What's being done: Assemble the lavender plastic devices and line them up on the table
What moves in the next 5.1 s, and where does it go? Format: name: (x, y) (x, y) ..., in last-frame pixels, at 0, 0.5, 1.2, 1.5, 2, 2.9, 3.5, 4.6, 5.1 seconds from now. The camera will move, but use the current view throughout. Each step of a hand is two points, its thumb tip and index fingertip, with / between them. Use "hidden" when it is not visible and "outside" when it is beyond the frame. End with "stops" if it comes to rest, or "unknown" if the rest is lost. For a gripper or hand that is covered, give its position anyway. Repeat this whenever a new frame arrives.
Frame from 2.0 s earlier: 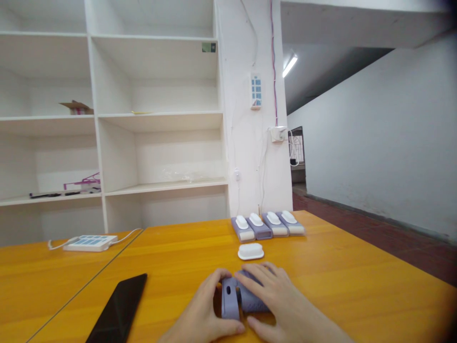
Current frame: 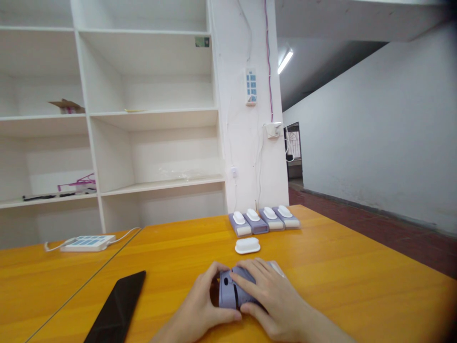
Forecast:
lavender plastic device body: (246, 287) (248, 285) (274, 274) (275, 274) (253, 287) (251, 287) (249, 289) (246, 281) (223, 273)
left hand: (241, 320)/(231, 276) (240, 305)/(230, 272) (238, 307)/(232, 274) (239, 309)/(233, 276) (242, 309)/(233, 276) (242, 323)/(228, 276) (241, 322)/(229, 279) (235, 317)/(235, 274) (216, 264)/(216, 264)
right hand: (247, 308)/(231, 276) (244, 312)/(232, 273) (240, 307)/(233, 274) (240, 308)/(233, 276) (242, 310)/(233, 271) (255, 328)/(247, 266) (252, 327)/(245, 266) (251, 250)/(247, 241) (253, 252)/(253, 244)

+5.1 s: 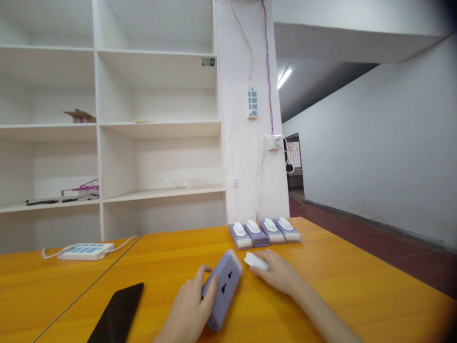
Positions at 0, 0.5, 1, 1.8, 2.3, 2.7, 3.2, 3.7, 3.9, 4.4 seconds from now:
lavender plastic device body: (224, 288) (234, 297) (246, 300) (256, 315) (252, 313) (249, 311) (248, 313) (246, 312) (244, 312) (248, 316)
white oval brush attachment: (256, 261) (253, 273) (252, 265) (253, 266) (252, 257) (249, 286) (247, 289) (245, 290) (244, 292) (244, 294)
left hand: (216, 278)/(216, 277) outside/(231, 290) (225, 299)/(226, 272) outside/(239, 289) outside/(237, 288) (240, 342)/(226, 267) (241, 342)/(227, 271) outside/(227, 272) outside/(227, 273) outside/(227, 271)
right hand: (253, 266)/(254, 257) (253, 272)/(252, 265) (253, 267)/(259, 268) (259, 274)/(256, 266) (257, 269)/(245, 251) (259, 301)/(244, 266) (256, 303)/(242, 280) (254, 304)/(242, 281) (253, 306)/(240, 282) (259, 317)/(247, 273)

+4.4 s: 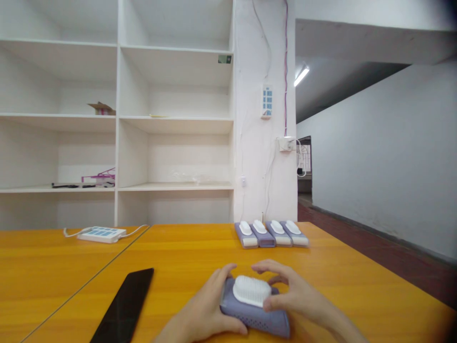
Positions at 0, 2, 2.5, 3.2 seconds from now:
lavender plastic device body: (255, 312) (234, 275) (231, 241) (232, 234)
white oval brush attachment: (252, 291) (232, 259) (230, 230) (232, 225)
right hand: (267, 314)/(255, 271) (245, 302)/(241, 263) (245, 303)/(237, 288) (244, 273)/(257, 255)

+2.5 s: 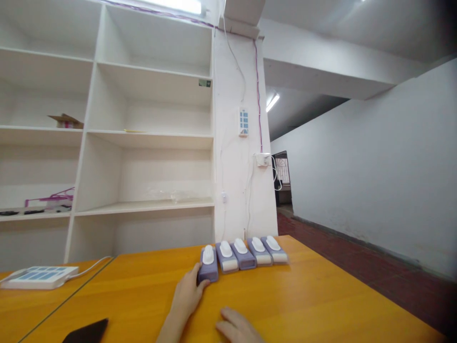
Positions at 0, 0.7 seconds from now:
right hand: outside/(213, 328) (220, 307)/(235, 282)

